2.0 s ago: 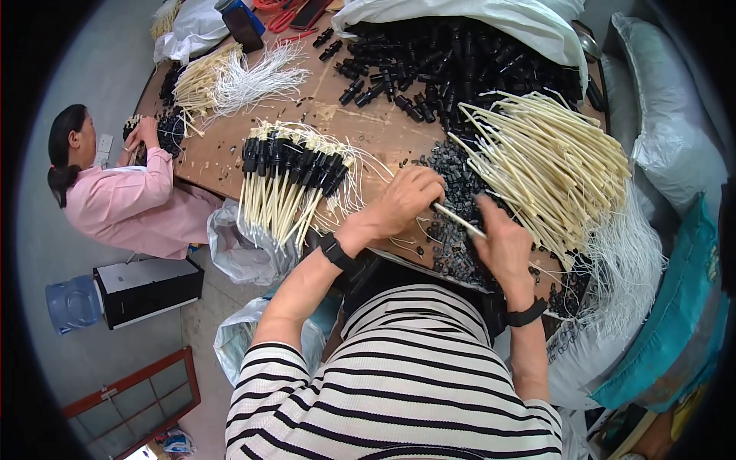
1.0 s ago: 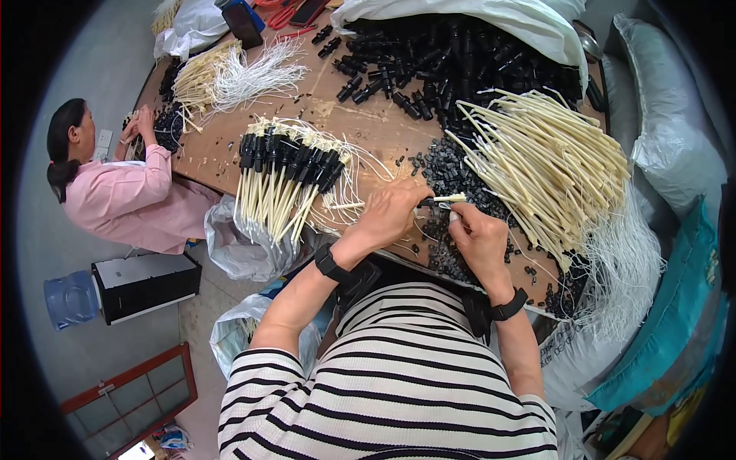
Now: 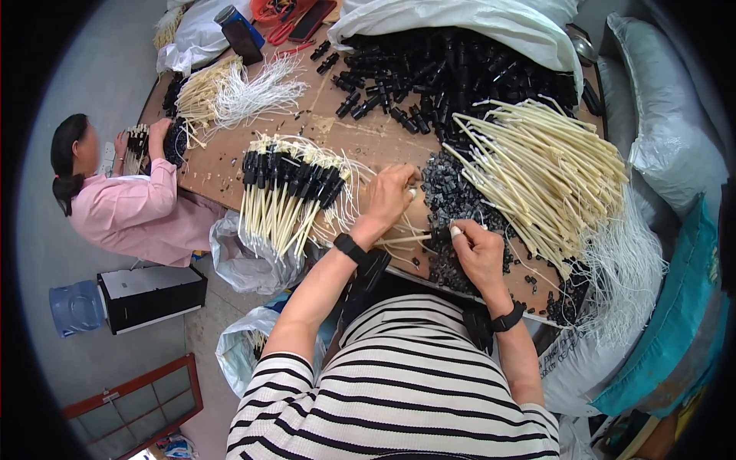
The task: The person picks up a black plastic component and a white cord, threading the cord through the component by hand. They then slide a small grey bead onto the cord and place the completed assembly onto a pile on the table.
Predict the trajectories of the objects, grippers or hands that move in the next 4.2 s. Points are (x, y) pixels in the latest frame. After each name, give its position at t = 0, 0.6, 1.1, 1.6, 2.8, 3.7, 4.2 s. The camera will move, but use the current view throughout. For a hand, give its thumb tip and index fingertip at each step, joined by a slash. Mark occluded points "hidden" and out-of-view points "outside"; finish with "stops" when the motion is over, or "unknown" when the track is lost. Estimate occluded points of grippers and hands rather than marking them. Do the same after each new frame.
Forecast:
cream plastic rod with white cord: (435, 236) (441, 221) (444, 226) (438, 223) hidden hidden hidden
black plastic connector: (449, 235) (443, 218) (444, 225) (446, 223) hidden hidden hidden
cream plastic rod with white cord: hidden hidden hidden hidden hidden (462, 176) (453, 230)
black plastic connector: (404, 120) (404, 120) (404, 120) (404, 120) (404, 120) (393, 168) (427, 213)
small grey bead: (414, 184) (446, 217) (444, 221) hidden hidden hidden hidden
left hand: (409, 188)/(411, 175) (440, 216)/(444, 201) (433, 217)/(436, 210) (439, 220)/(443, 208) (340, 164)/(337, 137) (393, 179)/(403, 158) (418, 210)/(425, 205)
right hand: (456, 230)/(453, 226) (450, 224)/(444, 224) (447, 231)/(446, 228) (467, 240)/(465, 218) (460, 216)/(466, 198) (491, 211)/(492, 203) (474, 238)/(472, 229)

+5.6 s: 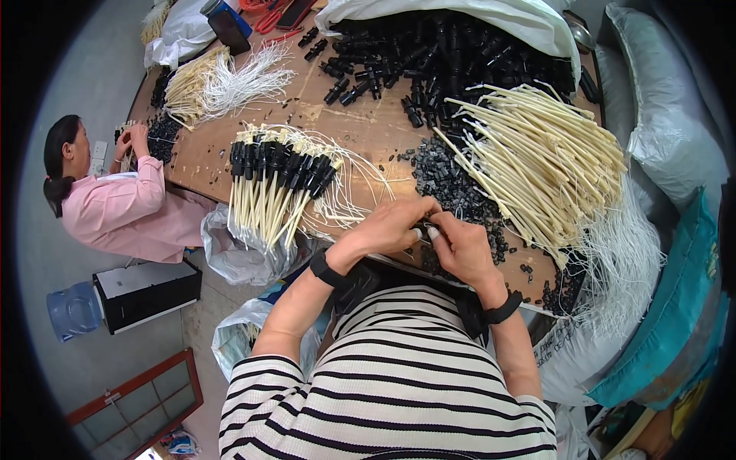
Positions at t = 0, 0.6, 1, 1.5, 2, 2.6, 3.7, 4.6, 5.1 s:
cream plastic rod with white cord: (419, 224) (416, 222) (416, 220) (421, 226) (431, 217) (430, 208) (408, 214) hidden hidden
black plastic connector: (423, 223) (418, 220) (423, 221) (435, 225) (446, 215) (438, 207) (427, 214) hidden hidden
black plastic connector: (412, 112) (412, 112) (412, 112) (412, 112) (412, 112) (412, 112) (412, 112) (412, 112) (400, 135)
small grey bead: hidden hidden hidden (400, 158) (417, 177) (437, 203) hidden hidden hidden
left hand: (412, 230)/(433, 212) (415, 232)/(424, 212) (416, 222)/(420, 210) (403, 166)/(407, 150) (442, 211)/(454, 201) (431, 211)/(438, 196) (424, 220)/(428, 211) (372, 155)/(381, 130) (400, 142)/(404, 130)
right hand: (432, 232)/(429, 220) (438, 231)/(433, 219) (439, 229)/(436, 216) (445, 222)/(443, 217) (451, 209)/(449, 208) (445, 210)/(448, 208) (446, 228)/(445, 215) (478, 197)/(484, 187) (488, 202)/(487, 194)

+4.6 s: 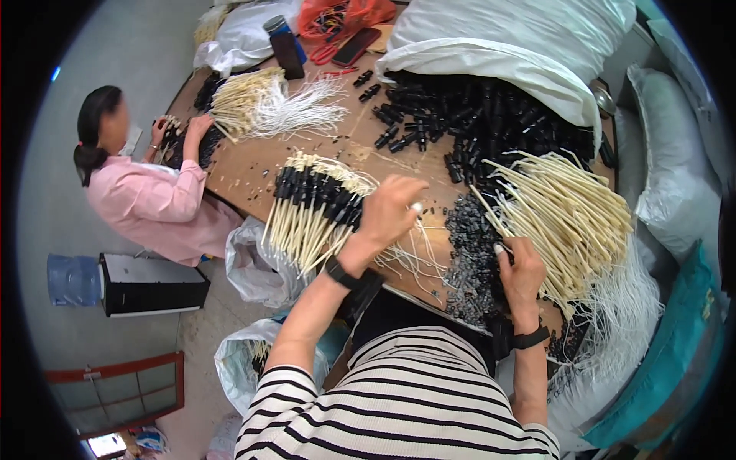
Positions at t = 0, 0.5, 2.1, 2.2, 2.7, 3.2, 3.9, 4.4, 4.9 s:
cream plastic rod with white cord: (497, 224) (488, 222) (465, 266) (460, 263) (422, 240) (425, 251) (447, 268) (450, 268) (452, 276)
black plastic connector: (453, 168) (438, 188) (462, 262) (463, 263) (432, 237) (451, 249) (459, 268) (460, 269) (469, 277)
left hand: (412, 203)/(424, 181) (435, 194)/(440, 184) (455, 268)/(463, 261) (454, 263)/(460, 255) (438, 253)/(444, 242) (437, 256)/(454, 241) (450, 276)/(467, 254) (446, 269)/(455, 265) (416, 228)/(417, 219)
right hand: (500, 251)/(507, 242) (508, 256)/(508, 248) (486, 269)/(492, 271) (492, 270)/(499, 274) (466, 273)/(477, 265) (477, 269)/(477, 262) (466, 273)/(468, 266) (464, 273)/(465, 264) (477, 271)/(475, 269)

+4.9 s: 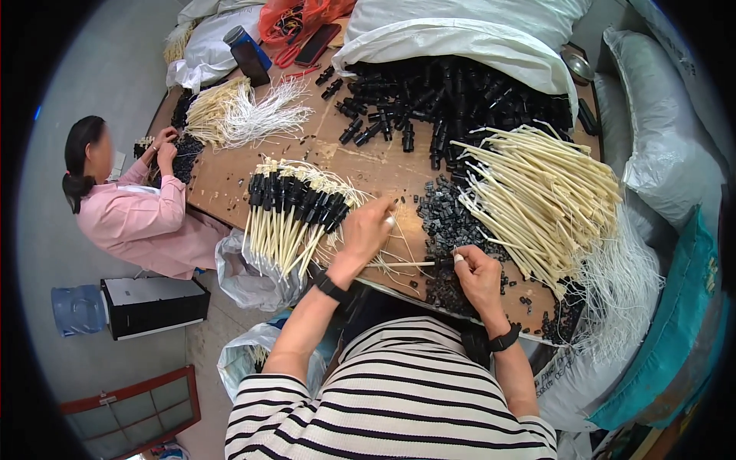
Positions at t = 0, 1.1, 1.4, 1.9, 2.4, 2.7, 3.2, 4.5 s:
cream plastic rod with white cord: (430, 263) (441, 249) (438, 251) (435, 249) (401, 262) (381, 261) (380, 265) hidden
black plastic connector: (446, 263) (448, 246) (441, 249) (443, 249) (437, 260) (436, 256) (432, 262) hidden
small grey bead: (393, 212) (445, 244) (440, 247) hidden hidden hidden hidden hidden
left hand: (391, 217)/(391, 209) (440, 248)/(448, 239) (435, 245)/(438, 239) (433, 244)/(436, 236) (434, 267)/(441, 254) (426, 262)/(436, 248) (420, 267)/(423, 259) (403, 151)/(410, 141)
right hand: (457, 256)/(455, 254) (454, 251)/(454, 245) (451, 259)/(450, 252) (459, 254)/(455, 249) (466, 273)/(451, 254) (457, 271)/(445, 255) (451, 270)/(439, 257) (518, 261)/(522, 255)

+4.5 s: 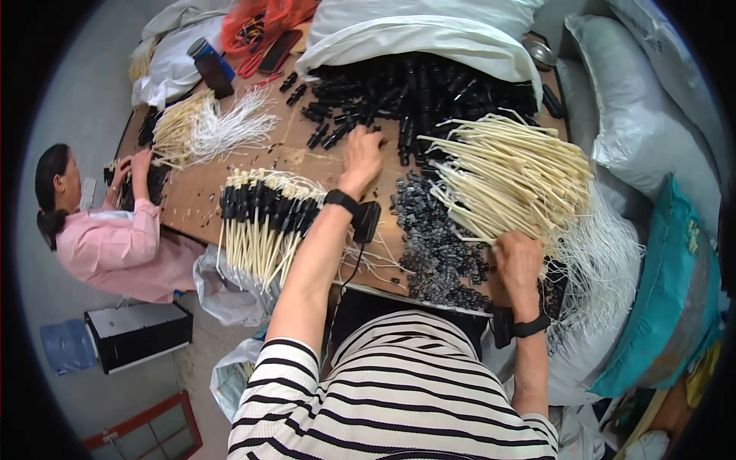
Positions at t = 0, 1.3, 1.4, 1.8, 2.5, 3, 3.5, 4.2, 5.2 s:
cream plastic rod with white cord: (497, 242) (448, 259) (438, 246) (352, 234) (400, 243) (411, 256) (420, 259) (428, 242) (414, 250)
black plastic connector: (375, 133) (424, 254) (404, 243) (361, 225) (412, 239) (419, 254) (425, 258) (433, 237) (428, 248)
small grey bead: hidden hidden hidden hidden hidden hidden (400, 209) (432, 238) hidden
left hand: (378, 148)/(384, 138) (412, 247)/(429, 239) (404, 244)/(420, 236) (375, 233)/(377, 227) (399, 245)/(415, 231) (412, 260)/(428, 237) (394, 214)/(399, 208) (425, 243)/(433, 232) (419, 256)/(426, 241)
right hand: (501, 247)/(504, 241) (450, 252)/(449, 237) (468, 254)/(469, 231) (498, 255)/(499, 247) (439, 248)/(437, 241) (430, 258)/(429, 253) (434, 253)/(431, 249) (438, 239)/(438, 233) (450, 260)/(436, 244)

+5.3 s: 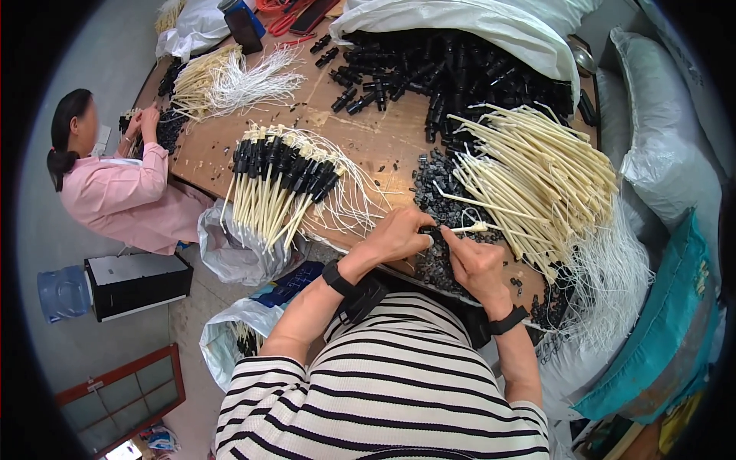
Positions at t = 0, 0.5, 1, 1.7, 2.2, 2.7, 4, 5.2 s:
cream plastic rod with white cord: (420, 233) (392, 236) (228, 194) (233, 181) stops
black plastic connector: (432, 232) hidden hidden (238, 163) stops
cream plastic rod with white cord: hidden hidden hidden (493, 208) (448, 212) (449, 230) (415, 226) (433, 236)
black plastic connector: hidden hidden hidden (406, 139) (401, 178) (421, 212) (428, 225) (444, 237)
left hand: (423, 237)/(432, 223) (417, 236)/(423, 226) (270, 154)/(265, 138) (404, 147)/(404, 139) (386, 180)/(404, 166) (416, 205)/(426, 202) (407, 228)/(426, 215) (378, 187)/(388, 170)
right hand: (457, 247)/(445, 229) (438, 237)/(439, 221) (434, 223)/(434, 203) (506, 224)/(506, 210) (472, 235)/(469, 220) (468, 236)/(473, 216) (440, 234)/(442, 229) (456, 233)/(452, 232)

